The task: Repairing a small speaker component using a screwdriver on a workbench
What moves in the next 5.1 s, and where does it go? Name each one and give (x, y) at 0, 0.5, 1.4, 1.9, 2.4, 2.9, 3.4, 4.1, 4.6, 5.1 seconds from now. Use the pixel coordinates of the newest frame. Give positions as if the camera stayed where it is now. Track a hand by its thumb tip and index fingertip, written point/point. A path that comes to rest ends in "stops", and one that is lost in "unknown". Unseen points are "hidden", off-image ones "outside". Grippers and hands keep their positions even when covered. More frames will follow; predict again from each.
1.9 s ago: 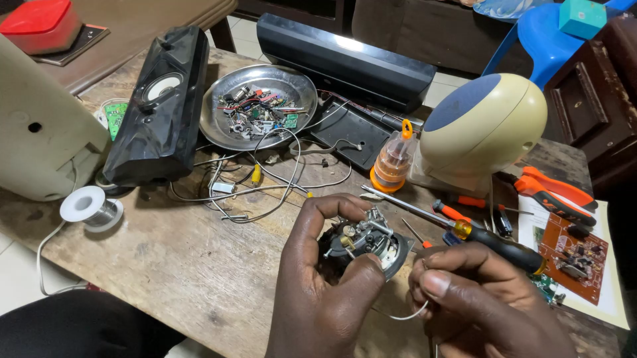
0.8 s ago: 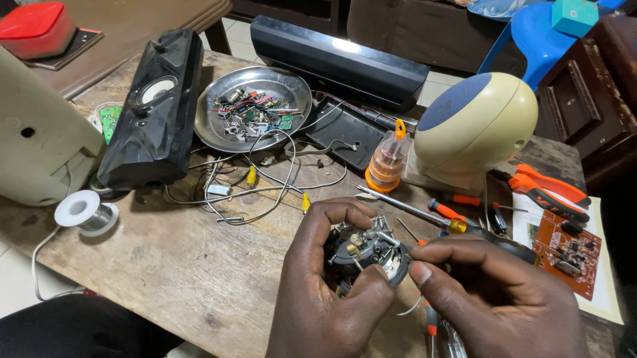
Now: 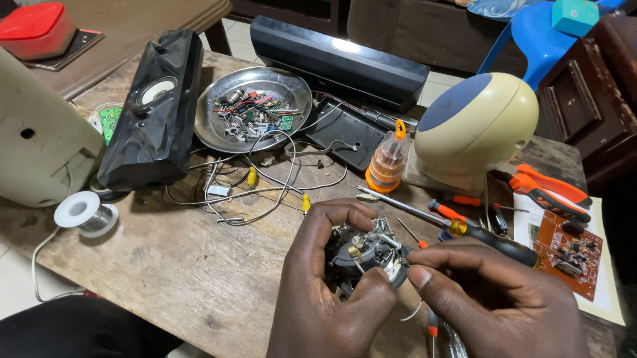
small round black speaker driver: (368, 259) (371, 260) (368, 260) (351, 246) (350, 245) (363, 253) (333, 235) (338, 237) (332, 237) (353, 253)
short thin white wire: (414, 312) (416, 311) (413, 315) (398, 294) (390, 294) hidden hidden hidden hidden hidden
left hand: (384, 276)/(370, 232) (384, 278)/(374, 231) (382, 281)/(375, 233) (356, 254)/(353, 219) (357, 235)/(350, 216) (385, 256)/(371, 228) (350, 224)/(340, 211) (308, 202)/(343, 220) (319, 212)/(340, 218) (335, 214)/(348, 218)
right hand: (413, 272)/(411, 257) (417, 267)/(416, 256) (408, 277)/(405, 263) (423, 262)/(413, 251) (446, 259)/(432, 243) (410, 275)/(416, 262) (411, 265)/(397, 265) (372, 281)/(360, 252) (354, 289)/(352, 229) (378, 275)/(379, 218)

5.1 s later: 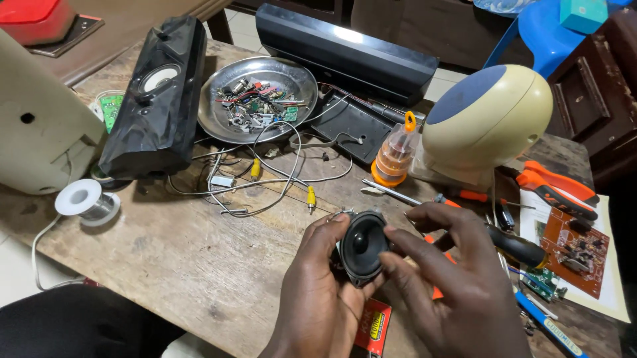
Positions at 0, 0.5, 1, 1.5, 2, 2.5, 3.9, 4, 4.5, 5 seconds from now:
small round black speaker driver: (361, 246) (362, 247) (364, 249) (374, 250) (357, 246) (357, 244) (355, 244) (354, 245) (363, 251) (375, 257)
orange precision screwdriver with grey cap: (437, 292) (437, 292) (437, 292) (437, 292) (438, 301) (438, 278) (467, 252) (467, 250) (477, 239) (467, 233)
left hand: (342, 206)/(356, 211) (343, 206)/(357, 211) (348, 211)/(361, 216) (360, 214)/(372, 218) (347, 209)/(359, 214) (349, 210)/(359, 214) (347, 219)/(355, 223) (347, 220)/(355, 223) (352, 222)/(359, 226) (358, 226)/(363, 229)
right hand: (388, 268)/(389, 211) (413, 250)/(415, 196) (408, 247)/(415, 200) (436, 234)/(444, 192) (444, 234)/(452, 201) (448, 226)/(458, 193) (419, 246)/(438, 223) (420, 243)/(438, 221) (423, 233)/(443, 216) (430, 225)/(452, 212)

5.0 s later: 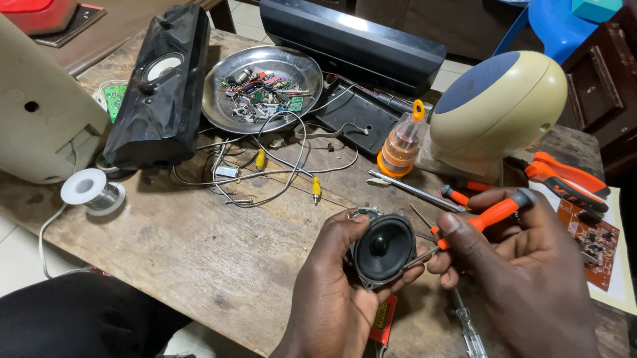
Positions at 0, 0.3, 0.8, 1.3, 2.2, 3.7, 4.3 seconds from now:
small round black speaker driver: (381, 249) (383, 249) (381, 244) (373, 239) (371, 241) (367, 242) (377, 255)
orange precision screwdriver with grey cap: (476, 224) (470, 224) (468, 227) (475, 218) (451, 248) (459, 290) (465, 274)
left hand: (364, 217)/(369, 220) (364, 221)/(371, 225) (360, 216)/(375, 224) (342, 206)/(383, 217) (340, 208)/(358, 216) (361, 193)/(373, 204) (391, 199)/(386, 191)
right hand: (437, 216)/(460, 204) (441, 219)/(461, 210) (442, 215)/(451, 218) (463, 212)/(469, 209) (429, 247)/(443, 236) (445, 249)/(438, 236) (461, 247)/(448, 230)

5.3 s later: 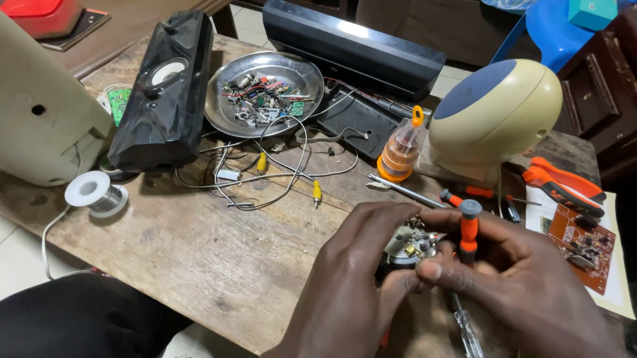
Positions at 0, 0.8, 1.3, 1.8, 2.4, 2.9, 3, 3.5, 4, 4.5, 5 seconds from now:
small round black speaker driver: (410, 249) (418, 253) (407, 260) (394, 264) (392, 255) (393, 269) (396, 270) (389, 272) (393, 291) (402, 284) (400, 289)
orange precision screwdriver with grey cap: (469, 239) (495, 238) (476, 244) (462, 259) (461, 251) (475, 253) (478, 254) (467, 254) (488, 261) (497, 249) (470, 255)
left hand: (407, 274)/(418, 203) (417, 242)/(436, 218) (391, 231)/(420, 230) (379, 226)/(404, 238) (409, 226)/(408, 231) (409, 233)/(408, 249) (412, 233)/(411, 247) (391, 222)/(392, 232) (397, 236)/(423, 249) (408, 231)/(446, 252) (401, 227)/(418, 242)
right hand: (428, 257)/(423, 218) (442, 250)/(437, 228) (429, 252)/(418, 236) (413, 251)/(402, 233) (409, 260)/(404, 226) (429, 262)/(412, 253) (429, 261)/(410, 258) (419, 266)/(405, 245) (433, 273)/(410, 278) (441, 248)/(417, 257) (428, 278)/(405, 259)

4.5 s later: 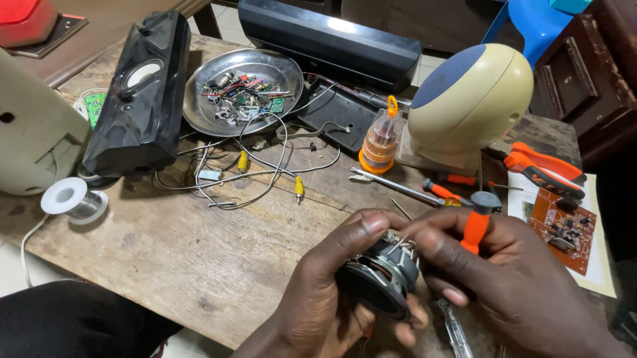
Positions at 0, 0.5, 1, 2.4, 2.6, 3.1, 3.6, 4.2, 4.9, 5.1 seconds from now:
small round black speaker driver: (381, 273) (381, 279) (379, 281) (382, 277) (392, 276) (380, 256) (393, 243) (415, 266) (414, 256) (413, 264)
orange precision screwdriver with grey cap: (474, 234) (451, 241) (454, 245) (453, 231) (456, 224) (440, 212) (428, 227) (448, 211) (459, 204) (452, 213)
left hand: (383, 220)/(422, 239) (376, 216)/(395, 230) (370, 193)/(411, 218) (367, 205)/(382, 237) (381, 220)/(385, 230) (410, 260)/(384, 207) (399, 286)/(394, 171) (377, 302)/(412, 218) (389, 261)/(417, 208) (401, 269)/(431, 205)
right hand: (420, 236)/(398, 247) (410, 266)/(388, 249) (414, 265)/(400, 265) (401, 250)/(390, 239) (405, 241)/(390, 235) (425, 222)/(390, 222) (390, 256)/(388, 191) (424, 214)/(402, 220) (435, 210)/(411, 208) (427, 232)/(414, 218)

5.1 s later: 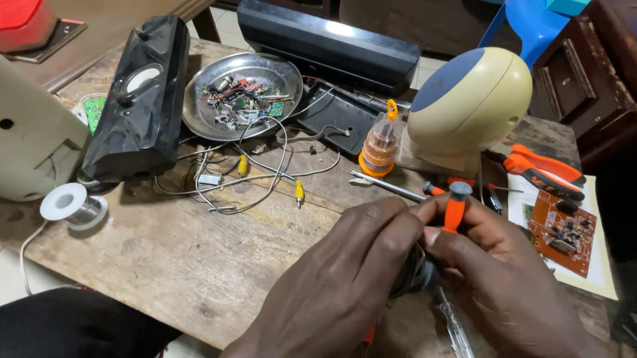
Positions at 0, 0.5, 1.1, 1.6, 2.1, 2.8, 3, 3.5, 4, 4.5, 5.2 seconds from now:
small round black speaker driver: (414, 268) (411, 258) (387, 239) (386, 245) (394, 251) (381, 226) (388, 228) (378, 262) (371, 264) (371, 252) (390, 277)
orange precision screwdriver with grey cap: (453, 217) (461, 212) (461, 209) (437, 232) (461, 215) (456, 228) (461, 229) (481, 235) (461, 233) (444, 229) (458, 236)
left hand: (403, 274)/(432, 210) (362, 284)/(430, 202) (424, 279)/(387, 205) (412, 271)/(405, 206) (423, 291)/(420, 207) (378, 236)/(382, 174) (377, 224)/(391, 181) (395, 233)/(403, 221) (411, 248)/(397, 236) (350, 200)/(387, 212) (394, 247)/(410, 244)
right hand: (428, 235)/(414, 222) (438, 224)/(428, 207) (437, 225)/(419, 210) (386, 263)/(386, 200) (428, 219)/(410, 209) (405, 282)/(410, 191) (399, 263)/(405, 198) (412, 266)/(408, 230) (405, 245)/(398, 244) (399, 260)/(400, 212) (405, 272)/(406, 243)

